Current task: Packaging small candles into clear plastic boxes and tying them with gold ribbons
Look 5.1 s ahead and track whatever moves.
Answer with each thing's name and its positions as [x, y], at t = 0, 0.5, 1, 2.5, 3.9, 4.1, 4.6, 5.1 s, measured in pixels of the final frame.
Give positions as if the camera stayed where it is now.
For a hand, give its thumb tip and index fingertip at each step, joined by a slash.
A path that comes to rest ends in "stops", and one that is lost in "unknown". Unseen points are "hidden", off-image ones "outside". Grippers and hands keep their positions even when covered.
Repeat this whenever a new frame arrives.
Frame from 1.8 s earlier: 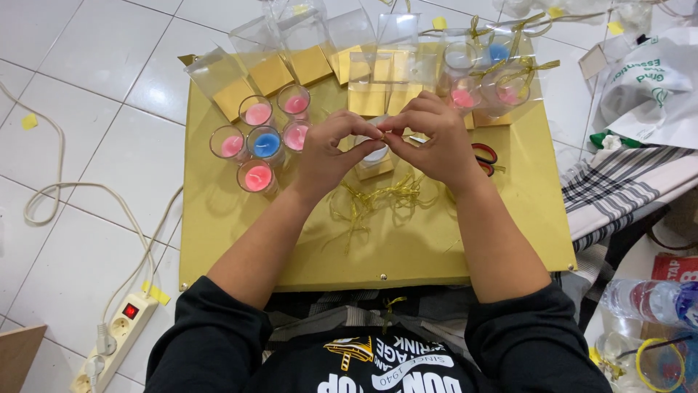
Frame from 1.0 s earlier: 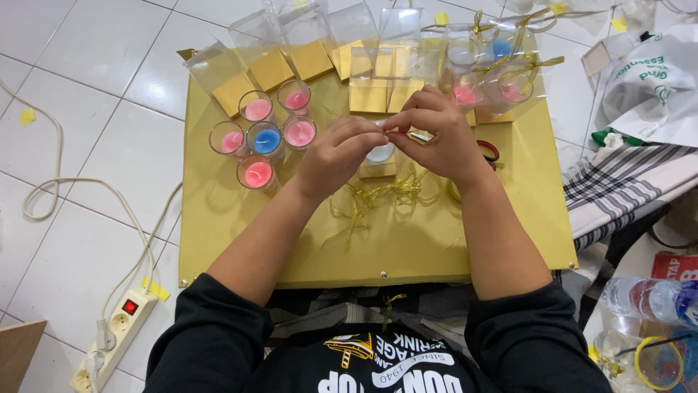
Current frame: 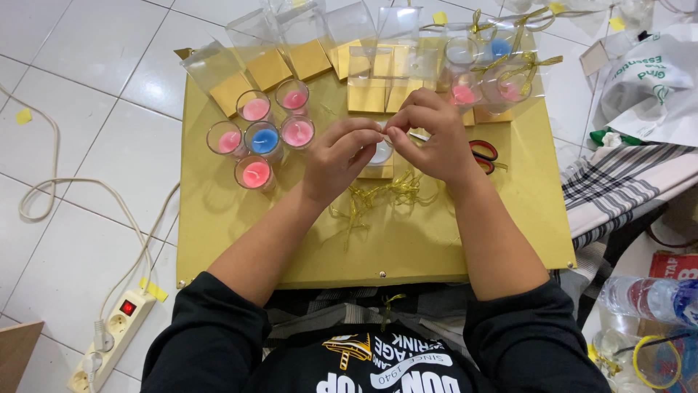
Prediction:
left hand: [372, 134]/[381, 140] [370, 131]/[380, 138] [377, 134]/[377, 127] [380, 137]/[374, 134] [392, 142]/[395, 136] [387, 141]/[391, 135] [377, 139]/[376, 109] [368, 139]/[363, 140]
right hand: [389, 128]/[388, 133] [383, 132]/[382, 129] [383, 132]/[384, 128] [386, 134]/[390, 135] [398, 137]/[400, 140] [401, 141]/[404, 141] [409, 120]/[411, 119] [387, 134]/[391, 131]

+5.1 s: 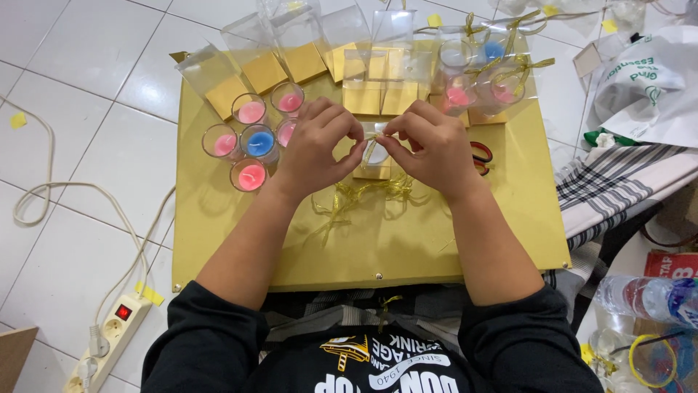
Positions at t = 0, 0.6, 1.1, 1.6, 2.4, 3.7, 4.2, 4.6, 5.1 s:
left hand: [364, 139]/[358, 140] [365, 138]/[358, 138] [364, 129]/[354, 138] [363, 131]/[353, 136] [381, 138]/[378, 130] [380, 140]/[381, 134] [379, 141]/[376, 138] [340, 104]/[358, 109] [365, 130]/[362, 127]
right hand: [383, 134]/[386, 131] [388, 134]/[392, 136] [389, 128]/[394, 131] [391, 133]/[399, 137] [386, 133]/[394, 132] [381, 129]/[391, 129] [382, 126]/[394, 129] [388, 121]/[396, 123] [384, 133]/[390, 132]

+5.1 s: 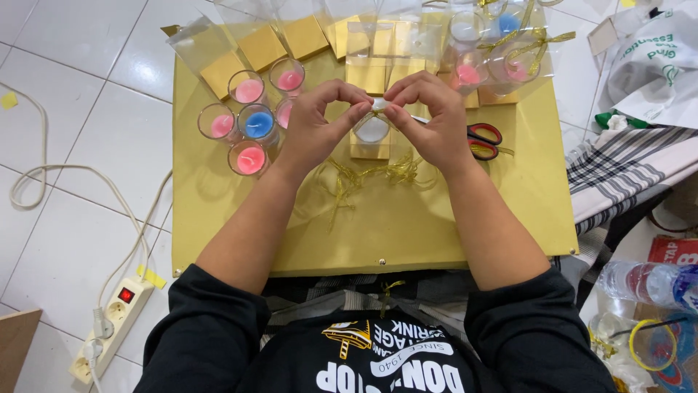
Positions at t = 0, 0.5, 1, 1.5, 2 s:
left hand: [368, 110]/[364, 107] [363, 104]/[359, 112] [359, 109]/[371, 85] [386, 125]/[380, 109] [362, 116]/[359, 111]
right hand: [387, 113]/[394, 113] [388, 103]/[396, 116] [410, 98]/[394, 97] [390, 112]/[394, 109] [391, 114]/[398, 110]

